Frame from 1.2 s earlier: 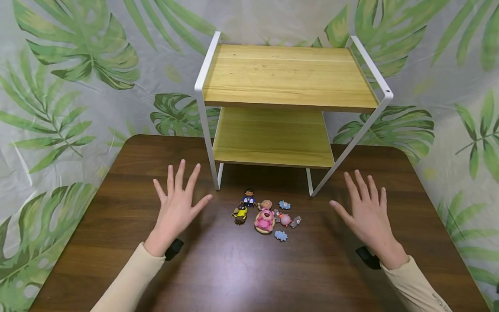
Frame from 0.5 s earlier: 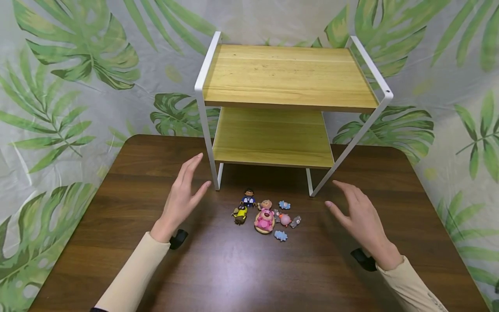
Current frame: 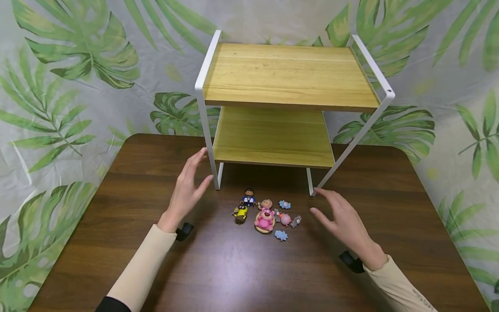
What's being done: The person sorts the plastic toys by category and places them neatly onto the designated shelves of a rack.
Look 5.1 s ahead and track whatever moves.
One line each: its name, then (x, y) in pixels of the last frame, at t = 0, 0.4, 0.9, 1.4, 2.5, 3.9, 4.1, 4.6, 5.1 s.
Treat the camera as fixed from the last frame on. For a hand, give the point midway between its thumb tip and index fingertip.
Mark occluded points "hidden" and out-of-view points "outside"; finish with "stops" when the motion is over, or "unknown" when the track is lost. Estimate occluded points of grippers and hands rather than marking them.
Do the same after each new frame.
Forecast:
pink rubber duck: (285, 219) (285, 219) (285, 219) (285, 218) (287, 209) (267, 181) (263, 177) (254, 169) (246, 162)
right hand: (316, 199) (302, 204) (288, 212) (284, 216) (285, 206) (266, 181) (262, 177) (254, 168) (246, 161)

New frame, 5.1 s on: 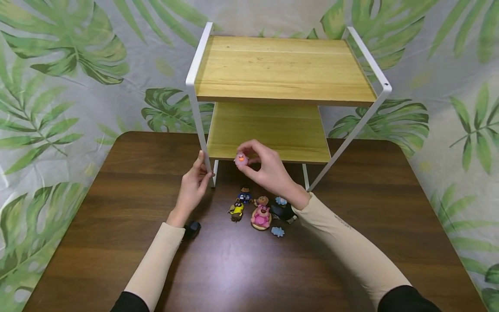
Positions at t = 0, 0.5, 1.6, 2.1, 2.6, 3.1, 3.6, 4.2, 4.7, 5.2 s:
pink rubber duck: (241, 159) (230, 154) (219, 145) stops
right hand: (241, 159) (230, 152) (220, 142) (219, 141) (228, 142) (250, 153) (265, 165) (275, 180) (281, 190) (280, 198)

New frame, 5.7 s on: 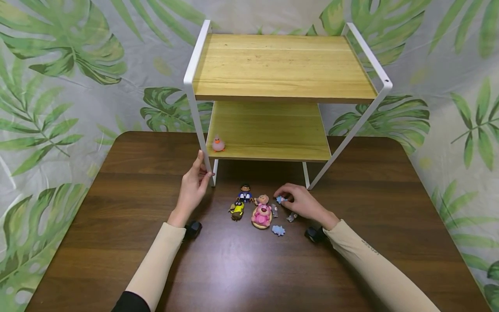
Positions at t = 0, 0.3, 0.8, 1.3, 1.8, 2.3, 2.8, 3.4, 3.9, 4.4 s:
small blue spiky-haired figurine: (281, 199) (281, 199) (278, 195) (273, 189) (269, 182) (261, 175) (254, 165) (247, 152) (240, 146) (237, 143)
right hand: (281, 199) (281, 199) (278, 195) (273, 190) (267, 184) (261, 175) (256, 166) (248, 153) (241, 145) (238, 143)

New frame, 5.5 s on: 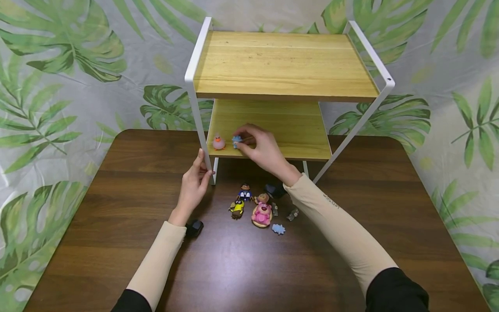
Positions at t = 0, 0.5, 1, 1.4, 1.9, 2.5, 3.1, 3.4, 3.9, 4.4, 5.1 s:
right hand: (238, 140) (237, 139) (237, 140) (237, 140) (237, 141) (251, 142) (264, 157) (266, 170) (267, 189) (266, 204) (263, 215)

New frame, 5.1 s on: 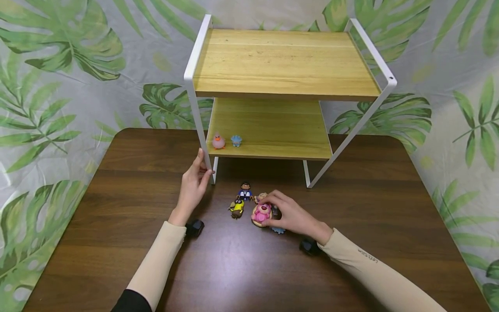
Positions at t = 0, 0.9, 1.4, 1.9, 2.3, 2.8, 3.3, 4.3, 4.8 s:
pink bear toy on round base: (262, 214) (262, 212) (264, 204) (267, 192) (270, 177) (269, 163) (266, 152) (261, 137) (260, 136)
right hand: (263, 214) (262, 211) (264, 203) (266, 192) (268, 177) (267, 161) (264, 149) (260, 135) (259, 133)

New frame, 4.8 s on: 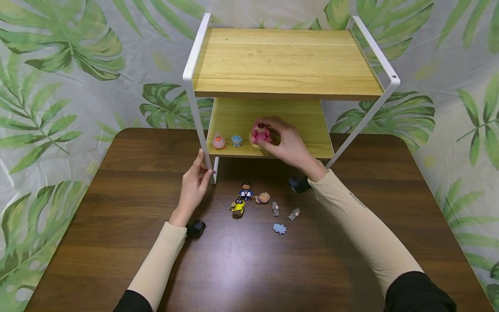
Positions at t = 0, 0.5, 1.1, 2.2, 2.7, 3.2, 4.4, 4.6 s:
right hand: (260, 133) (264, 131) (274, 140) (270, 184) (269, 194) (266, 197) stops

